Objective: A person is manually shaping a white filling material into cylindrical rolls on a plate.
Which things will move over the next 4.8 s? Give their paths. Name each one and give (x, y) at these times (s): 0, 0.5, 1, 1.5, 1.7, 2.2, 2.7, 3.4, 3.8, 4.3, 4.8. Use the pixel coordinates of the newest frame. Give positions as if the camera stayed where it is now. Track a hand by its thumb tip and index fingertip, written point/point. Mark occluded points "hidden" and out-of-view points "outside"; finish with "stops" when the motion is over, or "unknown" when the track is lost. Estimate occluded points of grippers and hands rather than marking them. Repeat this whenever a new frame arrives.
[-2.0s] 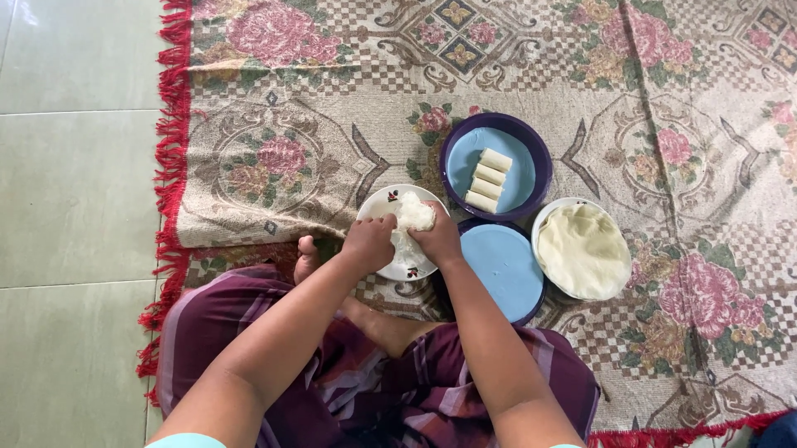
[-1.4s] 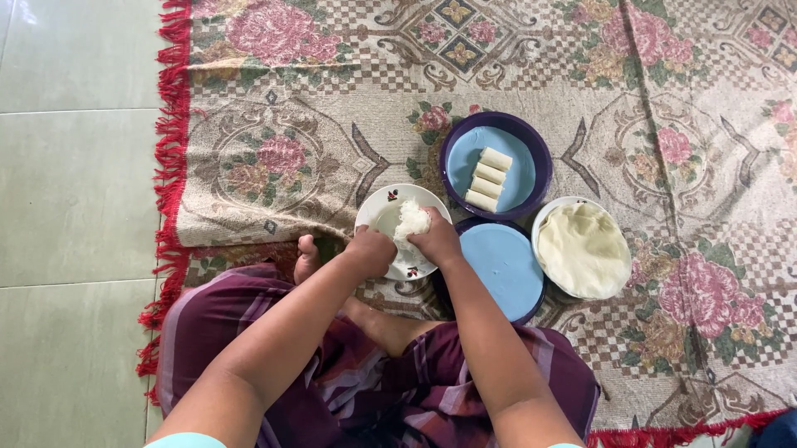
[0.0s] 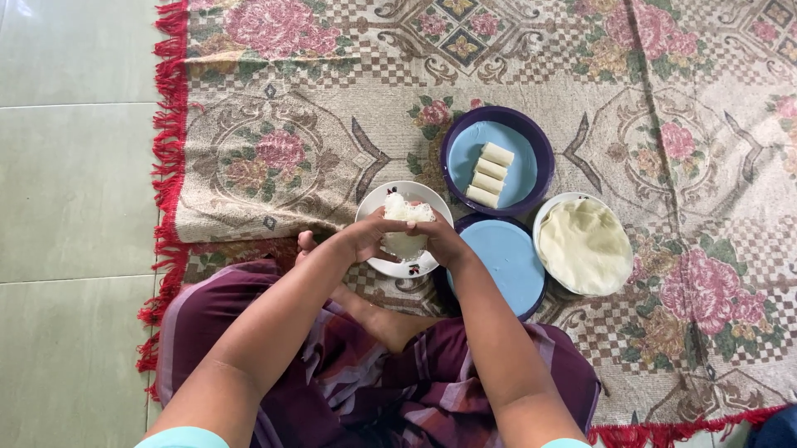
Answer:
left hand: (415, 225)/(402, 210) (412, 226)/(403, 217) (405, 228)/(393, 215) (403, 228)/(386, 214) (405, 228)/(388, 213) (398, 218)/(384, 208) (385, 208)/(378, 207) (395, 212)/(388, 206) (396, 207)/(392, 197) (396, 207)/(392, 196) (406, 223)/(396, 213)
right hand: (405, 233)/(405, 207) (401, 242)/(398, 210) (405, 238)/(406, 212) (405, 232)/(410, 209) (406, 231)/(411, 210) (407, 224)/(411, 208) (414, 227)/(411, 207) (408, 232)/(408, 206) (406, 235)/(409, 206) (409, 227)/(409, 214) (423, 221)/(420, 212)

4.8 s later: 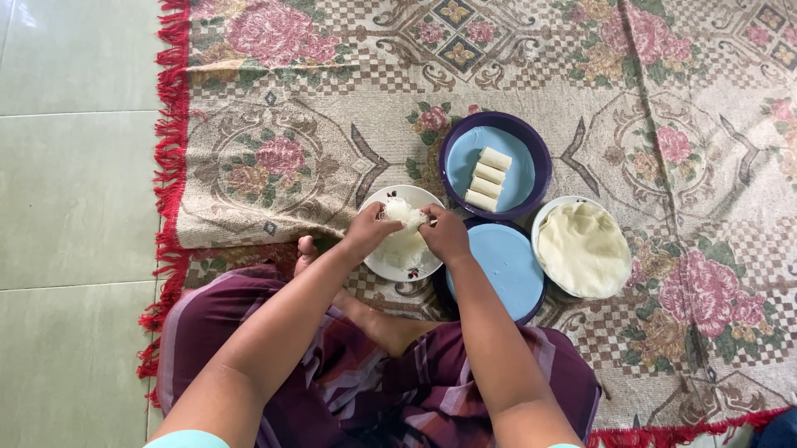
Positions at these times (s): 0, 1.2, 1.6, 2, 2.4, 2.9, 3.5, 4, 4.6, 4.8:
clump of white shredded filling: (403, 223) (412, 210) (409, 207) (408, 224) (406, 229) (402, 230) (404, 229) (404, 232) stops
left hand: (404, 227)/(395, 217) (407, 212)/(400, 199) (393, 206)/(387, 195) (400, 234)/(394, 217) (387, 231)/(386, 217) (398, 245)/(394, 229) (398, 244)/(396, 219) (393, 254)/(394, 232) (396, 253)/(398, 222) (396, 248)/(396, 231)
right hand: (422, 224)/(419, 215) (428, 205)/(427, 198) (429, 203)/(431, 194) (424, 232)/(419, 215) (430, 226)/(427, 211) (410, 238)/(407, 231) (409, 237)/(408, 221) (407, 238)/(403, 221) (401, 236)/(403, 209) (405, 236)/(400, 223)

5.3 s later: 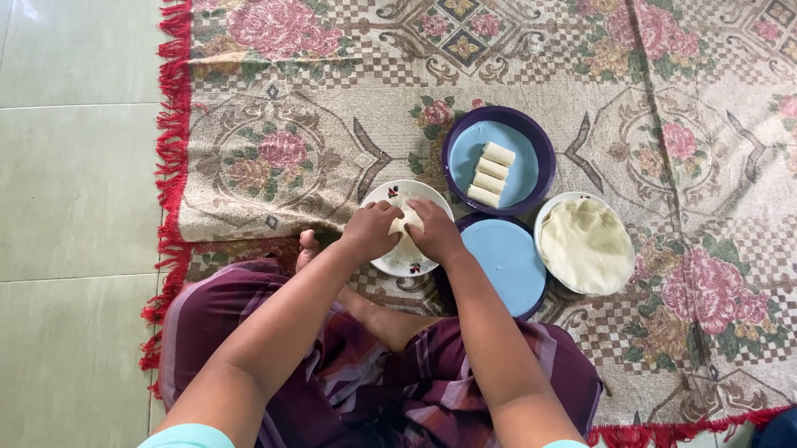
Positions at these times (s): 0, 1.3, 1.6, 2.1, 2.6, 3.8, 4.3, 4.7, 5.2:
left hand: (400, 236)/(399, 218) (402, 244)/(399, 227) (403, 247)/(400, 234) (401, 248)/(402, 224) (409, 267)/(402, 248) (409, 280)/(403, 252) (409, 270)/(405, 251) (405, 271)/(403, 246) (405, 260)/(405, 248)
right hand: (405, 226)/(405, 201) (410, 235)/(410, 222) (407, 238)/(408, 223) (411, 242)/(408, 219) (420, 250)/(402, 234) (417, 269)/(414, 241) (416, 267)/(413, 236) (422, 258)/(415, 226) (422, 249)/(411, 230)

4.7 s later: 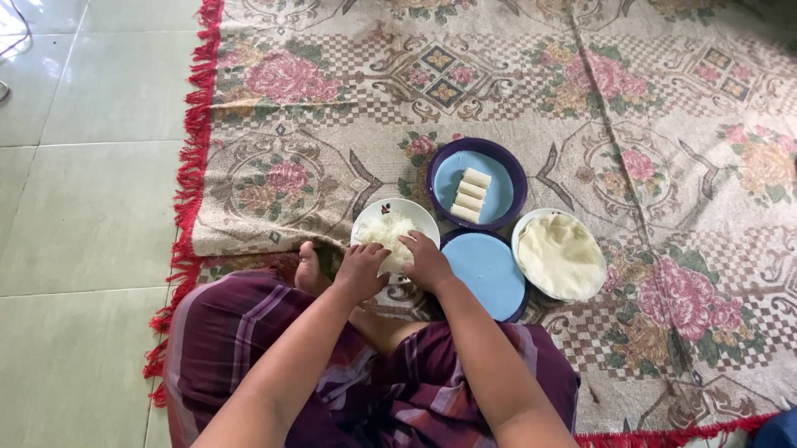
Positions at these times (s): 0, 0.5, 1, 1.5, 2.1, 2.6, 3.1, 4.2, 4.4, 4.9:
left hand: (391, 276)/(389, 255) (391, 267)/(391, 257) (395, 261)/(393, 249) (393, 261)/(395, 246) (381, 275)/(387, 251) (383, 278)/(383, 254) (382, 281)/(384, 256) (384, 264)/(385, 228) (382, 264)/(378, 234) (383, 262)/(381, 244)

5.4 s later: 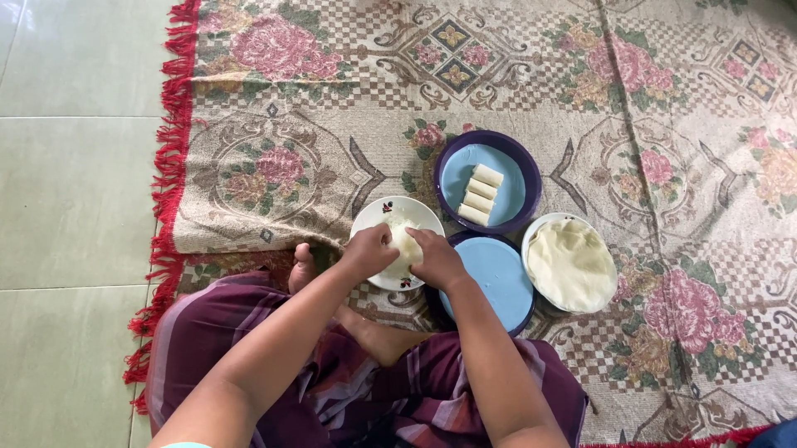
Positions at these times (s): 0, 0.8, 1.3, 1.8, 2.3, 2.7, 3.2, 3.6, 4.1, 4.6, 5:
clump of white shredded filling: (403, 243) (409, 248) (413, 238) (425, 235) (418, 234) (408, 238) (401, 238) (399, 240) (401, 235) (405, 246) (407, 251)
left hand: (395, 252)/(386, 245) (404, 235)/(403, 225) (414, 268)/(406, 218) (424, 283)/(420, 237) (416, 271)/(425, 244) (413, 258)/(416, 240) (412, 257)/(408, 229) (405, 250)/(397, 224) (393, 256)/(392, 222) (393, 259)/(397, 237) (395, 255)/(404, 241)
right hand: (413, 266)/(407, 231) (407, 242)/(412, 232) (416, 228)/(419, 214) (443, 221)/(440, 204) (444, 214)/(439, 199) (413, 232)/(412, 211) (407, 253)/(407, 218) (418, 261)/(408, 218) (413, 251)/(412, 216) (415, 257)/(412, 227) (413, 267)/(410, 232)

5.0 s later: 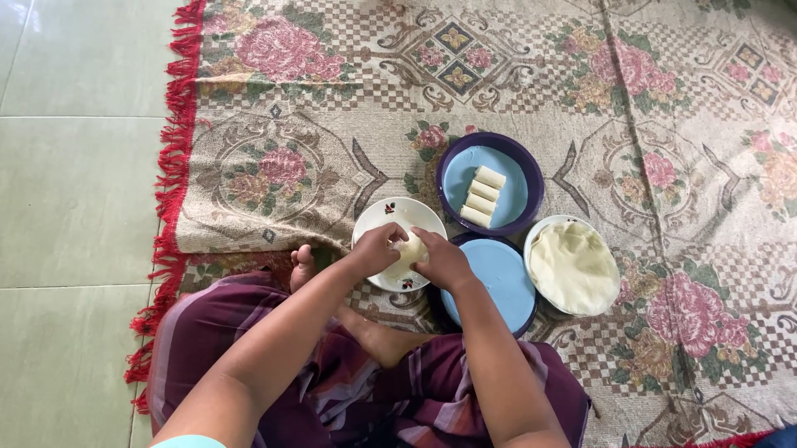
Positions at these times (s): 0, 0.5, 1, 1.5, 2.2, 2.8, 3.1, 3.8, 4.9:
left hand: (396, 254)/(405, 241) (399, 275)/(396, 240) (397, 256)/(397, 232) (393, 257)/(411, 227) (407, 251)/(400, 232) (389, 258)/(391, 240) (401, 247)/(398, 234) (398, 256)/(410, 239) (409, 263)/(400, 222)
right hand: (414, 266)/(412, 232) (418, 259)/(415, 251) (418, 245)/(416, 235) (403, 260)/(412, 217) (418, 245)/(425, 230) (419, 256)/(416, 222) (416, 261)/(415, 225) (423, 250)/(423, 240) (419, 233)/(420, 227)

